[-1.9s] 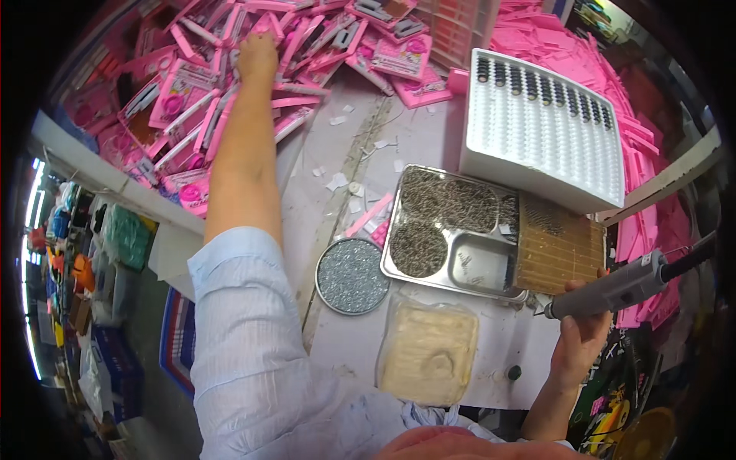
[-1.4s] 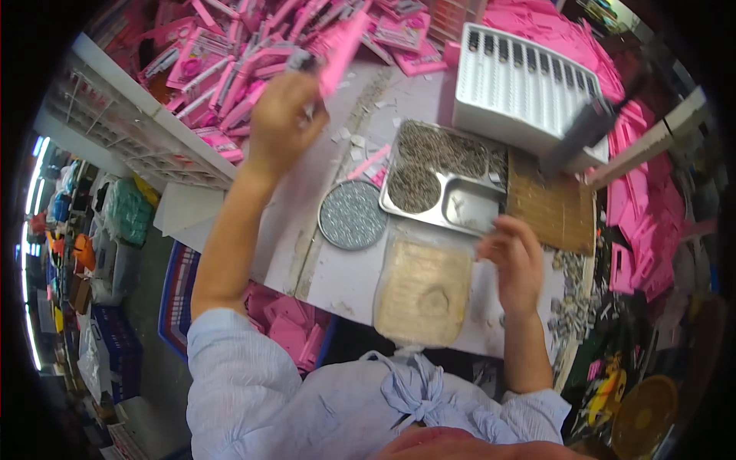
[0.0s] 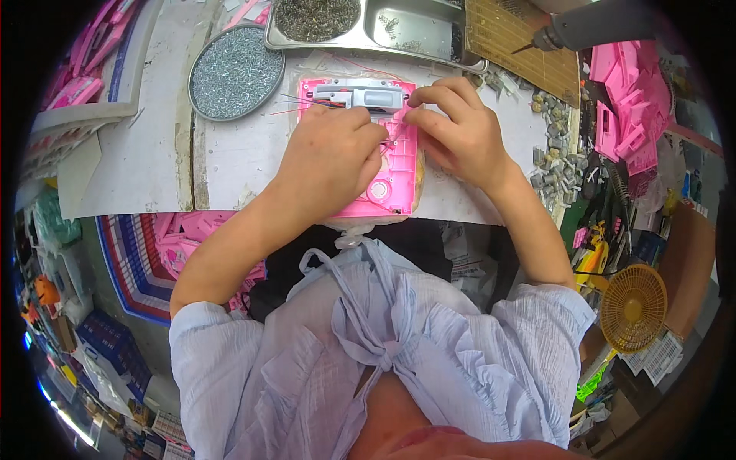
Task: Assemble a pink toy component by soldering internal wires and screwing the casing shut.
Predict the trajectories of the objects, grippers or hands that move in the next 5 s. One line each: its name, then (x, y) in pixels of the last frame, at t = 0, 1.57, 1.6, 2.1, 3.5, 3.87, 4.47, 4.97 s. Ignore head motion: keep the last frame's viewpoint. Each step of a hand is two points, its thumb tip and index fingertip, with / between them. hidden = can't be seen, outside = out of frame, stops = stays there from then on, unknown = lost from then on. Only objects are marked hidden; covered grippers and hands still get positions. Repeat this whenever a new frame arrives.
pink toy casing with circuit board: (366, 147) (358, 144) (359, 144) (365, 150) (364, 147) (361, 154) (360, 162) (362, 154)
left hand: (375, 151)/(379, 140) (323, 142)/(327, 133) (321, 142)/(325, 134) (333, 154)/(339, 144) (323, 243)/(320, 219) (320, 236)/(322, 224) (320, 242)/(321, 229) (319, 235)/(320, 222)
right hand: (419, 129)/(407, 113) (386, 138)/(382, 129) (386, 139)/(382, 129) (410, 150)/(394, 131) (330, 234)/(332, 222) (590, 36)/(585, 34) unknown

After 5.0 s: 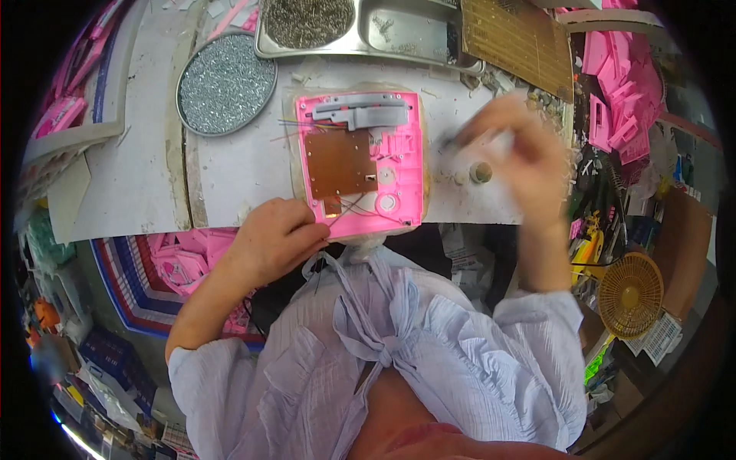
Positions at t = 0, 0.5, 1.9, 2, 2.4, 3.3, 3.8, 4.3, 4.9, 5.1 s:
small round black speaker: (451, 145) (385, 205) stops
small white plastic piece: hidden hidden (524, 129) (520, 143) (430, 213) (477, 184) (402, 177) (402, 176) (394, 179) (403, 176)
left hand: (321, 245)/(322, 233) (320, 241)/(320, 232) (427, 35)/(437, 24) (412, 37)/(421, 21) (363, 208)/(364, 192) (400, 159)/(393, 149) (356, 188)/(358, 179) (364, 210)/(377, 191) (367, 211)/(380, 191) (372, 207)/(382, 172)
right hand: (482, 135)/(485, 113) (394, 211)/(395, 198) (512, 136)/(514, 123) (509, 152)/(512, 139) (421, 229)/(434, 202) (475, 194)/(471, 169) (417, 191)/(418, 173) (407, 188)/(410, 164) (405, 187)/(407, 172) (436, 185)/(437, 161)

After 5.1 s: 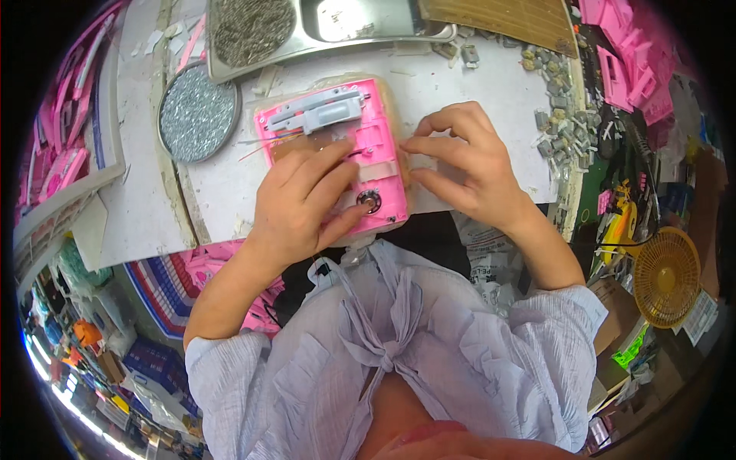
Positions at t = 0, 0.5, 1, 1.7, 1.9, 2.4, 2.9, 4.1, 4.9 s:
small grey motor: (469, 54) (469, 54) (472, 62) (524, 194) (565, 158) (560, 151) (530, 149) (409, 196) (403, 217)
left hand: (357, 206)/(355, 169) (346, 196)/(347, 157) (342, 190)/(346, 160) (514, 161)/(503, 168) outside outside outside (390, 218)/(382, 189) (379, 222)/(376, 209)
right hand: (420, 172)/(411, 147) (487, 51)/(489, 44) (468, 68)/(475, 55) (519, 215)/(539, 195) (552, 195)/(559, 156) (549, 183)/(560, 153) (512, 165)/(524, 129) (412, 219)/(394, 170) (408, 230)/(400, 204)

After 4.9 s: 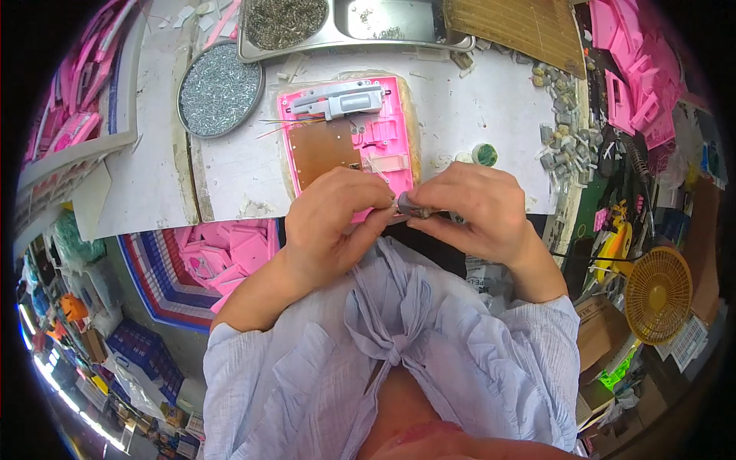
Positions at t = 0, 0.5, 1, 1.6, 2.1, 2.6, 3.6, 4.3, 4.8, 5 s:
small grey motor: (413, 206) (393, 196) (397, 130) (390, 130) hidden hidden (385, 132) stops
black soldering iron: hidden hidden hidden hidden hidden hidden (640, 275) (479, 204) (478, 199) (479, 198)
left hand: (387, 212)/(387, 196) (370, 203)/(370, 191) (307, 148)/(301, 140) (324, 167)/(320, 162) (290, 171)/(277, 148) (361, 138)/(368, 131) (347, 129)/(345, 127) (376, 148)/(374, 139) stops
right hand: (414, 221)/(412, 192) (415, 207)/(406, 191) (407, 145)/(408, 116) (402, 135)/(396, 114) (348, 137)/(342, 124) (393, 139)/(386, 131) (651, 239)/(651, 226) (449, 199)/(464, 175) (448, 194)/(461, 171) (448, 193)/(463, 170)

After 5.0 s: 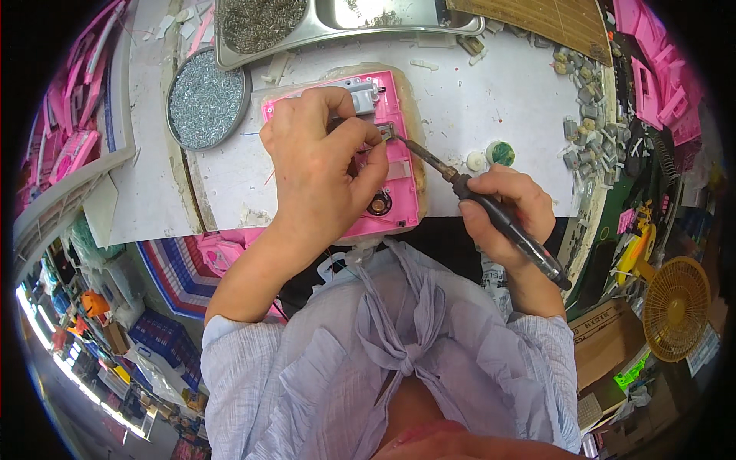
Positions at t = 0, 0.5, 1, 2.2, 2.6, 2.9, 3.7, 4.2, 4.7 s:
black soldering iron: (491, 210) (480, 215) (498, 215) (482, 201) (476, 200) (494, 204) (498, 190) (434, 133) (388, 106)
left hand: (374, 150)/(370, 141) (372, 149)/(368, 140) (373, 149)/(368, 142) (375, 141)/(369, 136) (375, 140)/(369, 133) (375, 140)/(369, 133) (285, 173)/(277, 161) (324, 120)/(320, 109) (323, 129)/(324, 121)
right hand: (456, 202)/(472, 178) (449, 203)/(463, 184) (466, 207)/(485, 186) (452, 194)/(469, 174) (444, 193)/(457, 174) (461, 195)/(477, 176) (470, 183)/(492, 159) (391, 144)/(399, 84) (335, 112)/(332, 46)

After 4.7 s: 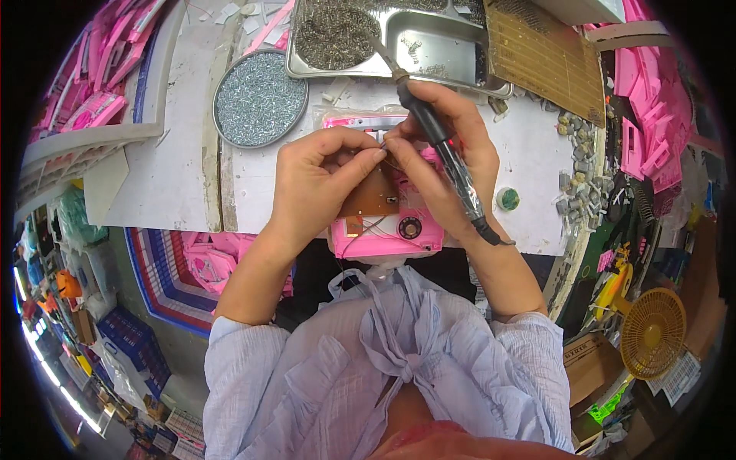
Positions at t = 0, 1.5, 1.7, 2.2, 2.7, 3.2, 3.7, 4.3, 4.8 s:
black soldering iron: (442, 147) (471, 226) (471, 225) (472, 229) (475, 228) (469, 223) (470, 220) (475, 224) (486, 225)
right hand: (393, 142)/(410, 87) (440, 215)/(456, 197) (440, 214)/(454, 198) (444, 217)/(452, 208) (446, 218)/(458, 205) (441, 211)/(449, 200) (440, 207)/(449, 193) (448, 218)/(462, 200) (456, 216)/(473, 200)

